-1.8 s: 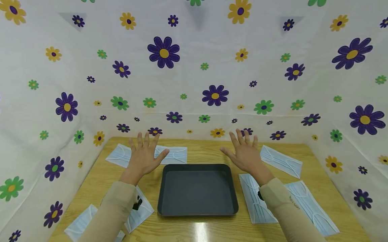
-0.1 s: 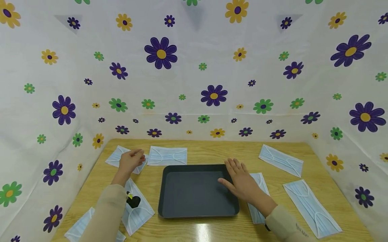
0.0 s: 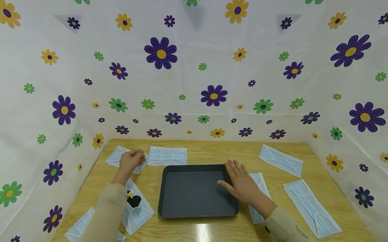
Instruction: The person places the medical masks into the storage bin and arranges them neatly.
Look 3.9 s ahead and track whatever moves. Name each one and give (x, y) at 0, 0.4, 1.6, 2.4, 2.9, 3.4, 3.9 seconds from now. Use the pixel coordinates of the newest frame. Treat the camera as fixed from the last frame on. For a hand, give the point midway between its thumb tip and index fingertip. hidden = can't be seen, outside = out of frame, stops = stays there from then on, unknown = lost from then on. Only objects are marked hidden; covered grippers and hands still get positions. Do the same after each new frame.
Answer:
left hand: (146, 149) (147, 148) (154, 148) stops

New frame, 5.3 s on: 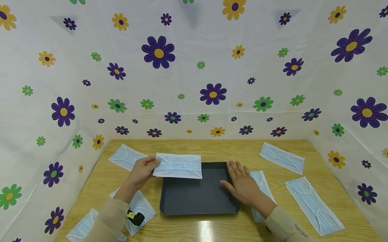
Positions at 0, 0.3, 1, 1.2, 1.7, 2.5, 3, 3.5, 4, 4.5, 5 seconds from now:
light blue medical mask: (178, 166) (184, 172) (191, 179) (192, 180) (194, 182) stops
left hand: (163, 159) (168, 163) (177, 168) (178, 169) (178, 175) (176, 172) (172, 169) (165, 164) (146, 155) (134, 153) (124, 152)

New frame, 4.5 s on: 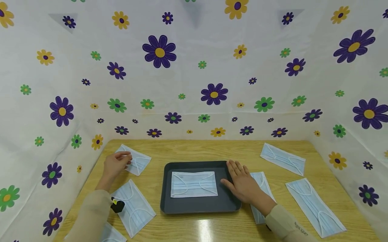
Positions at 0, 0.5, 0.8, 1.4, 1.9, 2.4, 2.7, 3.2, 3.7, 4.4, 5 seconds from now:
light blue medical mask: (131, 160) (131, 160) (132, 159) (135, 159) (135, 160) (133, 162) (134, 164) (134, 165) (134, 164) (138, 160) (148, 163)
left hand: (134, 153) (124, 152) (118, 151) (118, 153) (121, 156) (119, 156) (121, 157) (122, 158) (123, 157) (126, 156) (135, 157)

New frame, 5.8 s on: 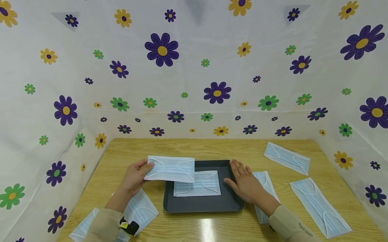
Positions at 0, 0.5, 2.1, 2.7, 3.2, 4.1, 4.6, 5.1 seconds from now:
light blue medical mask: (170, 169) (183, 175) (196, 181) stops
left hand: (156, 160) (168, 164) (181, 171) (182, 171) (181, 172) (180, 170) (180, 169) (175, 163)

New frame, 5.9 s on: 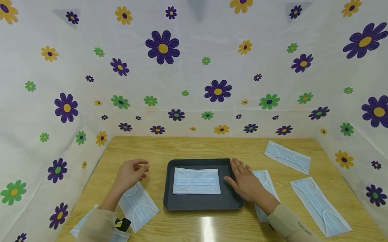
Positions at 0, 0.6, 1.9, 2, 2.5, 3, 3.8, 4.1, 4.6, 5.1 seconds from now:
light blue medical mask: (136, 204) (136, 204) (135, 198) (136, 194) (137, 194) (137, 185) (139, 171) (148, 170) (160, 173) (174, 173)
left hand: (151, 163) (132, 169) (128, 178) (128, 176) (129, 175) (127, 168) (126, 159) (134, 159) (146, 160) (159, 159)

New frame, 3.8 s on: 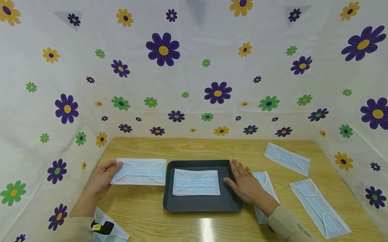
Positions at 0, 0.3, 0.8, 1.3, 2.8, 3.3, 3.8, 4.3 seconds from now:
light blue medical mask: (139, 171) (148, 171) (160, 173) (174, 174) (195, 180) stops
left hand: (126, 160) (134, 160) (146, 161) (159, 161) (180, 165) stops

